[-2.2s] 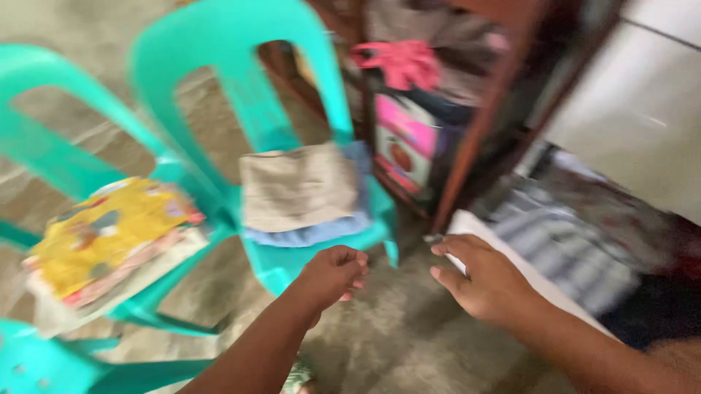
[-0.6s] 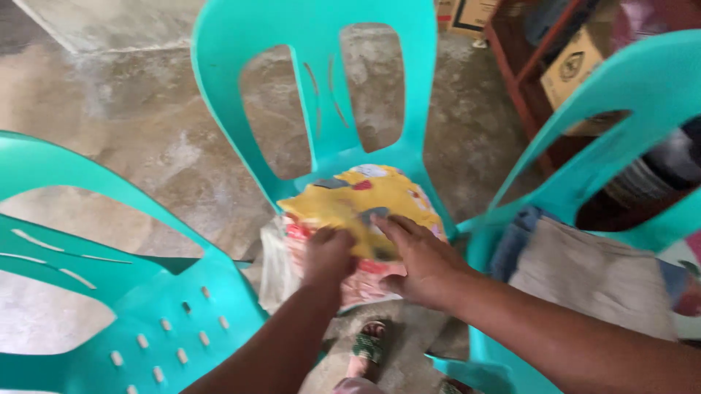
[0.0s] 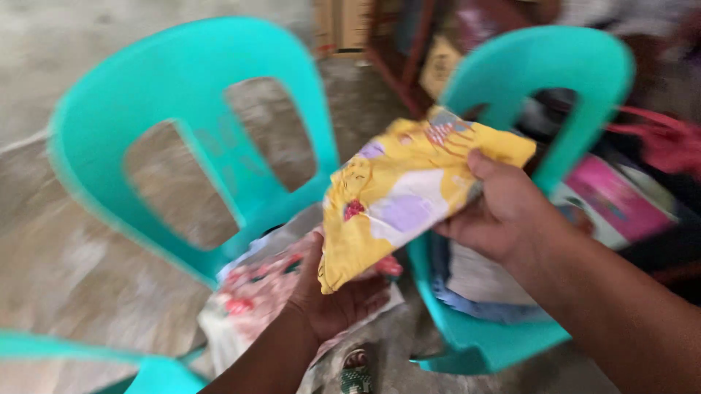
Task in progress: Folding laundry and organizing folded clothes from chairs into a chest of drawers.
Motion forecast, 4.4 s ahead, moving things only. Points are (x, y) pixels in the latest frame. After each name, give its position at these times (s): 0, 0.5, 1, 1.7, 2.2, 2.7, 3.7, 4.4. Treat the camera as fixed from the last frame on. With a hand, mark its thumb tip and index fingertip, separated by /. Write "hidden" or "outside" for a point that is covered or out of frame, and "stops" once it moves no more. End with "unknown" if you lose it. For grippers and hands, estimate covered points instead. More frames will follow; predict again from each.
yellow printed garment: (411, 192) (624, 353) outside outside outside outside outside outside
left hand: (316, 234)/(371, 248) (574, 318)/(589, 320) outside outside outside outside outside outside
right hand: (471, 149)/(436, 150) outside outside outside outside outside outside outside

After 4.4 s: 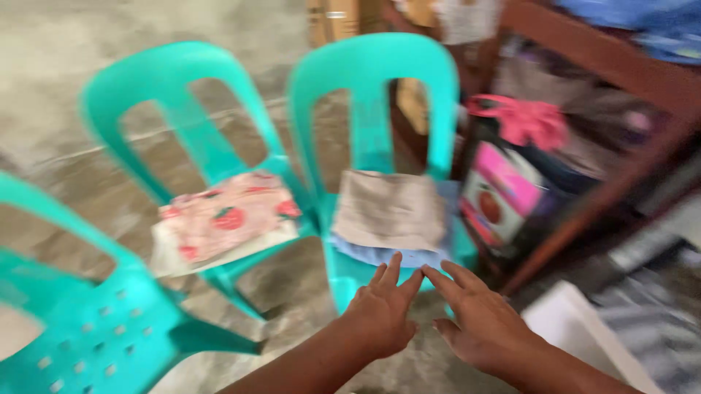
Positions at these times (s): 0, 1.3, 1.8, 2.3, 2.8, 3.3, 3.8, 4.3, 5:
pink strawberry-print garment: (230, 217) (230, 217) (256, 199) (285, 166) (389, 218) (544, 372) outside outside outside
left hand: (413, 332)/(419, 269) (207, 253)/(210, 260) (210, 198)/(214, 199) (204, 179)/(216, 202) (312, 178)/(324, 181) (511, 293)/(519, 287) (692, 386)/(695, 384) outside outside
right hand: (436, 329)/(425, 262) (238, 199)/(227, 173) (206, 209)/(193, 176) (236, 120)/(238, 125) (398, 187)/(394, 184) outside outside outside outside

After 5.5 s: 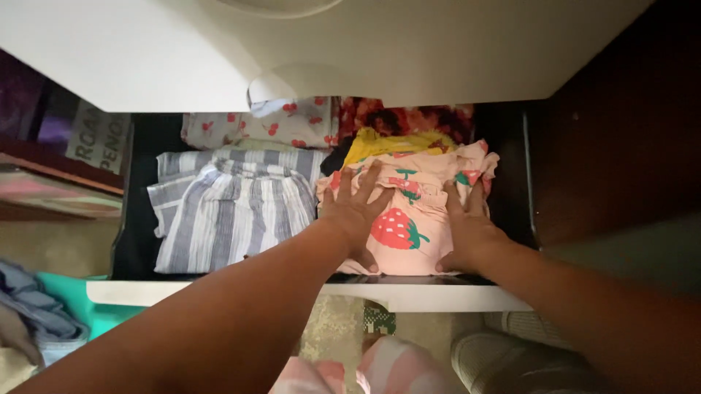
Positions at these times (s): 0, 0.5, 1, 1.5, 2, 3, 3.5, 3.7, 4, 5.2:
beige shorts with logo: outside outside outside outside outside outside outside outside outside (327, 290)
left hand: (370, 276)/(391, 187) (351, 286)/(340, 209) outside outside outside outside outside outside outside (167, 327)/(189, 262)
right hand: (441, 276)/(452, 179) (388, 256)/(398, 198) outside/(51, 377) outside outside outside outside outside outside (322, 345)/(338, 308)

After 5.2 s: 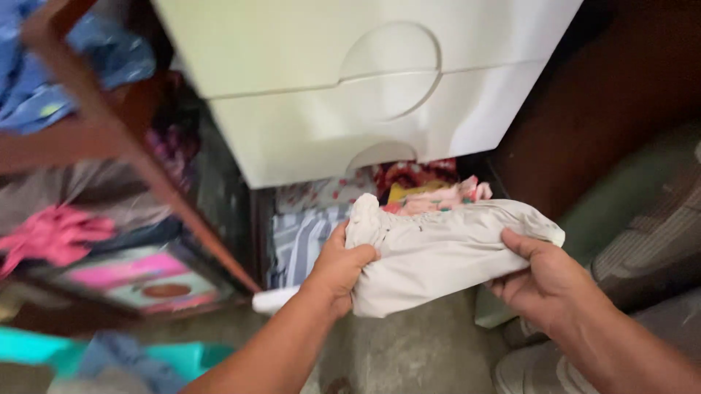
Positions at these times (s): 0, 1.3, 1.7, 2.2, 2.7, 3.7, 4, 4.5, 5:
beige shorts with logo: (444, 252) (465, 190) (458, 193) stops
left hand: (376, 253)/(369, 218) (450, 224)/(444, 160) (443, 220)/(448, 157) (445, 239)/(416, 210) outside/(332, 368) outside outside outside outside
right hand: (505, 231)/(496, 221) (488, 192)/(475, 164) (492, 196)/(479, 166) (475, 210)/(460, 178) (395, 275)/(366, 241) outside outside outside outside

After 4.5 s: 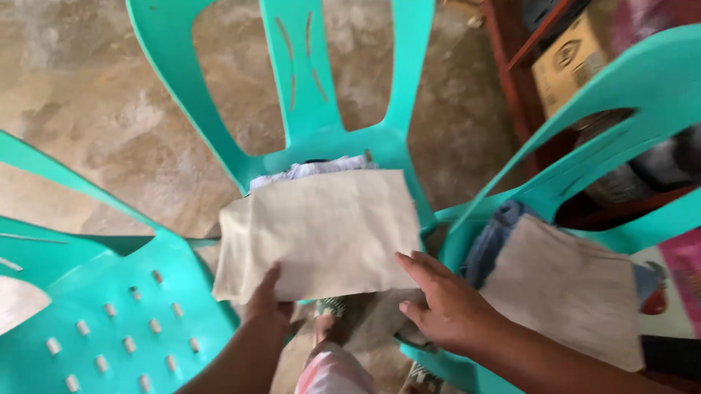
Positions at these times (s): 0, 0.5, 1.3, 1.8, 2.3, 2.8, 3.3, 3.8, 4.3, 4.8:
cream folded garment: (320, 235) (348, 206) (612, 296) (593, 296) (588, 274) stops
thin-striped blue and white shorts: (312, 170) (312, 170) (312, 170) (312, 170) (351, 214) (328, 194) (447, 312) outside outside outside
left hand: (274, 265)/(275, 272) (330, 214)/(330, 205) (556, 287)/(521, 255) (373, 276)/(364, 270) (318, 246)/(321, 254) (257, 219)/(273, 223) (358, 263)/(363, 274) outside outside outside
right hand: (404, 306)/(401, 255) (359, 253)/(356, 200) (654, 320)/(640, 303) (558, 353)/(544, 333) (421, 262)/(422, 259) (373, 207)/(371, 204) (511, 373)/(482, 347) outside outside outside

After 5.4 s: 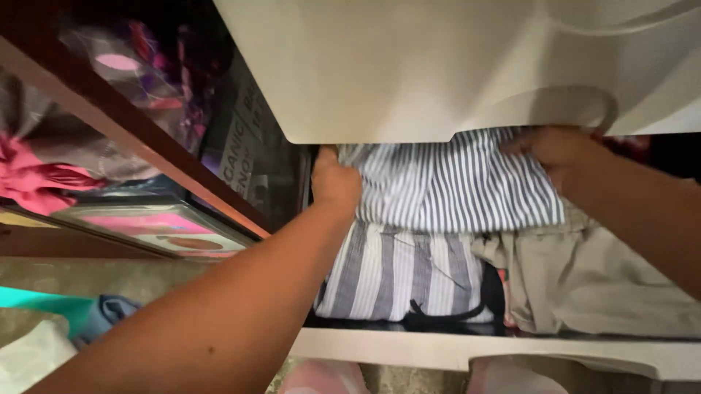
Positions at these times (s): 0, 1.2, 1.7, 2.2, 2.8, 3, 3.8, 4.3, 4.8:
thin-striped blue and white shorts: (449, 184) (428, 161) (414, 201) (414, 201) (414, 201) (414, 201) hidden hidden hidden
left hand: (342, 169)/(337, 143) (380, 180)/(377, 145) (372, 238)/(350, 206) (319, 318)/(299, 256) outside outside outside outside outside
right hand: (504, 163)/(509, 152) (468, 159)/(486, 140) (396, 249)/(398, 203) (331, 307)/(315, 245) outside outside outside outside outside

